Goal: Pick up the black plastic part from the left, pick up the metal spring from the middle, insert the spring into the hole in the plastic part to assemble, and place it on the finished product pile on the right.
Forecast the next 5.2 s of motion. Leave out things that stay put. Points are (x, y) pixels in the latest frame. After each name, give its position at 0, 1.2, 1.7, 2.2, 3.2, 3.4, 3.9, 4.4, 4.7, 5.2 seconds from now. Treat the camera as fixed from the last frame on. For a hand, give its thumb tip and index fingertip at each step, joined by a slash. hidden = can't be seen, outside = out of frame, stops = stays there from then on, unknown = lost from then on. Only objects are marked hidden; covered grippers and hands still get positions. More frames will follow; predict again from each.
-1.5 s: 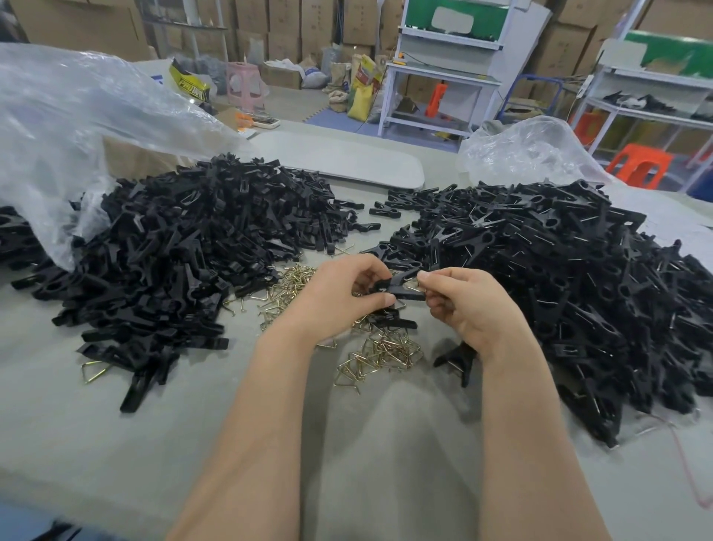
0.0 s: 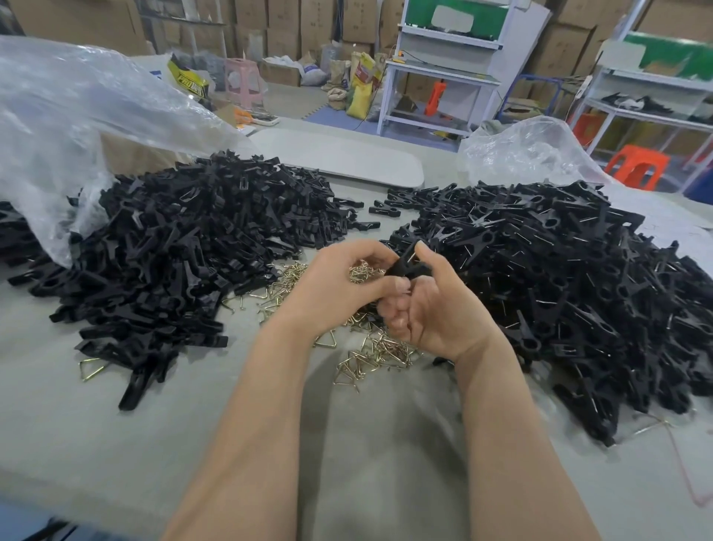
black plastic clip half: hidden hidden hidden (280, 238) (239, 214) (295, 228) (366, 263) (360, 252) (362, 249) (364, 248)
black plastic clip half: hidden hidden hidden hidden hidden (325, 232) (386, 259) (375, 253) (374, 249) (375, 262)
left hand: (404, 281)/(406, 268) (210, 202)/(201, 185) (220, 209)/(205, 187) (237, 208)/(222, 183) (225, 204)/(227, 201) (287, 220)/(287, 217) (366, 261)/(375, 256) (360, 256)/(366, 246) (368, 257)/(369, 252) (370, 246)/(370, 241)
right hand: (409, 243)/(378, 282) (256, 287)/(257, 235) unknown

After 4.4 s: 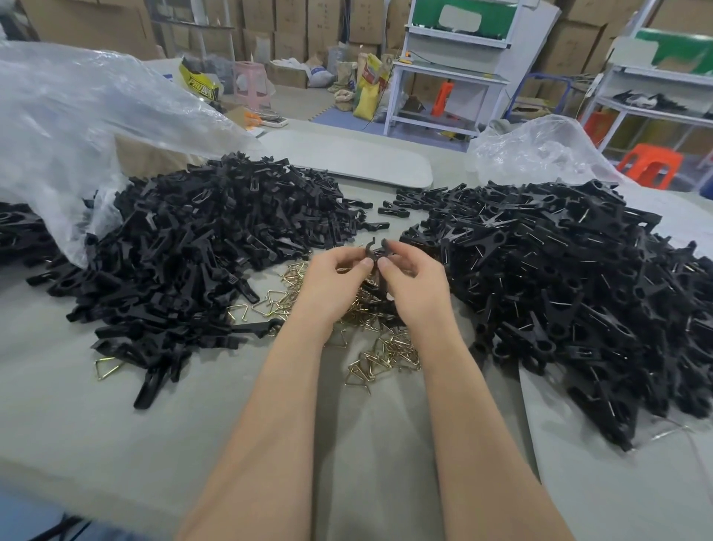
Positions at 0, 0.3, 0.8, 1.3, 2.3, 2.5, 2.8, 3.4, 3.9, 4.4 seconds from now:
black plastic clip half: (370, 252) (372, 249) (374, 248) (303, 205) (368, 240) (381, 247) (397, 270) (412, 275) (438, 248) (424, 246)
black plastic clip half: (384, 253) (384, 249) (385, 262) (307, 208) (372, 252) (384, 260) (404, 281) (415, 287) (442, 264) (435, 256)
brass wire spring: hidden hidden hidden hidden (368, 291) (422, 249) (411, 273) (423, 279) (453, 253) (435, 243)
left hand: (370, 256)/(376, 247) (378, 257)/(379, 253) (381, 246)/(380, 241) (304, 217)/(309, 215) (352, 234)/(346, 228) (380, 267)/(381, 251) (395, 282)/(402, 266) (405, 292)/(409, 278) (426, 262)/(432, 243) (429, 257)/(431, 238)
right hand: (380, 259)/(382, 239) (389, 252)/(390, 243) (387, 251)/(381, 246) (321, 343)/(339, 323) (379, 284)/(371, 298) (428, 248)/(425, 243) (414, 260)/(412, 270) (418, 272)/(419, 284) (471, 239)/(402, 234) (430, 219)/(379, 213)

